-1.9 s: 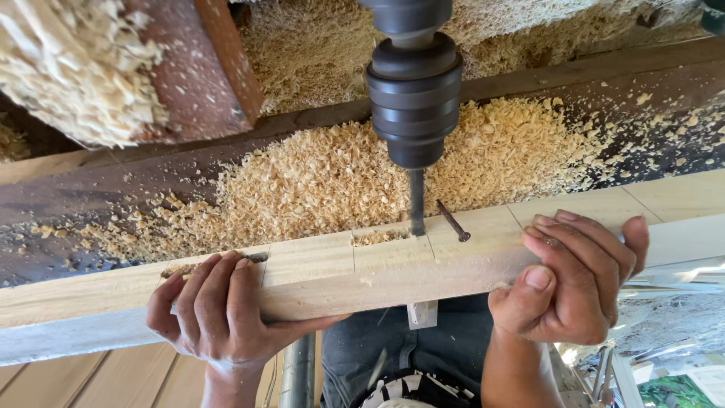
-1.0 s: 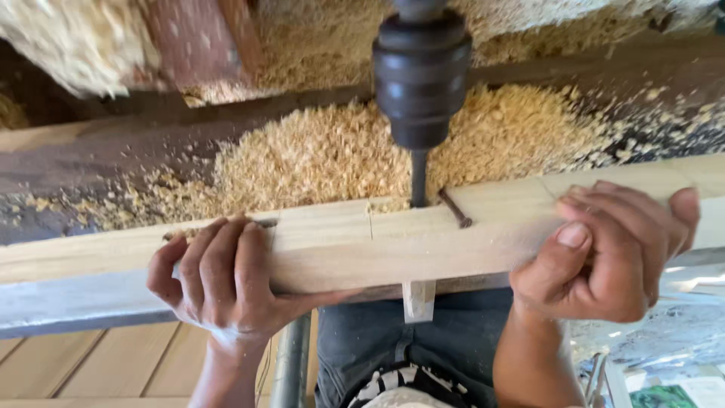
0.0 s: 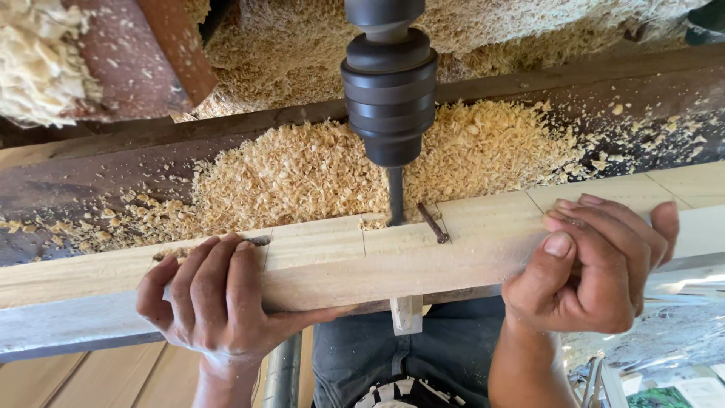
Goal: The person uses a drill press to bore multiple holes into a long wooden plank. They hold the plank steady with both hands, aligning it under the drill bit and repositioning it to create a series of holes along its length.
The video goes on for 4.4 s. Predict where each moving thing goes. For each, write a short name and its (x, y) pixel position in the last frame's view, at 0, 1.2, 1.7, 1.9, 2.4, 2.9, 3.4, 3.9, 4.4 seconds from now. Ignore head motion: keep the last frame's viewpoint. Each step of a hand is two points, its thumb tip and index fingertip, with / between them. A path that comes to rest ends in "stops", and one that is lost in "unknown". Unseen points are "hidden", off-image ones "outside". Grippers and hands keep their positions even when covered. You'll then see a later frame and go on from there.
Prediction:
long pale wooden plank: (362, 263) (369, 271) (374, 261) (373, 260) (377, 266) (374, 256) (363, 258) (341, 260) (341, 253)
left hand: (348, 291)/(250, 256) (354, 296)/(266, 262) (364, 288)/(271, 254) (362, 289)/(268, 250) (369, 297)/(280, 258) (358, 290)/(271, 247) (301, 274)/(218, 231) (271, 293)/(182, 239) (304, 280)/(220, 227)
right hand: (565, 230)/(549, 222) (564, 242)/(547, 237) (590, 227)/(569, 223) (588, 224)/(571, 220) (582, 239)/(563, 233) (555, 254)/(573, 218) (519, 276)/(607, 210) (487, 280)/(571, 208) (510, 270)/(594, 204)

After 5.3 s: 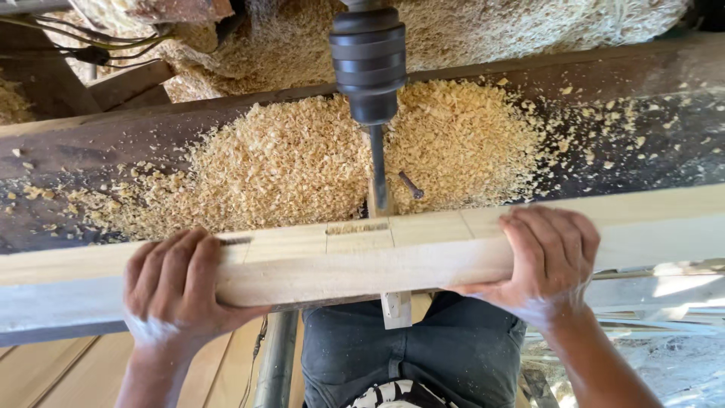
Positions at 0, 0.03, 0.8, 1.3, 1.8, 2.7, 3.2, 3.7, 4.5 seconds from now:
long pale wooden plank: (334, 262) (335, 265) (305, 278) (298, 275) (297, 267) (273, 305) (269, 316) (266, 318) (277, 305)
left hand: (276, 287)/(209, 245) (279, 291)/(211, 251) (202, 306)/(137, 276) (190, 305)/(121, 275) (186, 303)/(119, 268) (184, 320)/(173, 281) (301, 262)/(352, 245) (281, 205)/(326, 199) (283, 198)/(311, 143)

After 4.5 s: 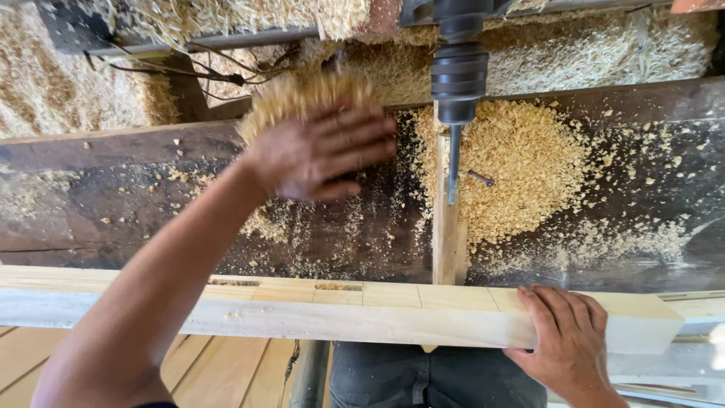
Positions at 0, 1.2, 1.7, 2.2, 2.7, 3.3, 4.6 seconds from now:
long pale wooden plank: (323, 311) (356, 317) (357, 316) (363, 319) (358, 317) (343, 313) (380, 247)
left hand: (361, 196)/(391, 153) (317, 297)/(315, 281) (316, 291)/(315, 278) (311, 295)/(311, 281) (302, 297)/(298, 280) (296, 329)/(246, 292) (333, 291)/(271, 219)
right hand: (505, 343)/(524, 289) (516, 199)/(509, 183) (510, 165)/(513, 112) (521, 169)/(518, 112) (611, 112)/(615, 66) (514, 344)/(554, 285) (512, 294)/(578, 221)

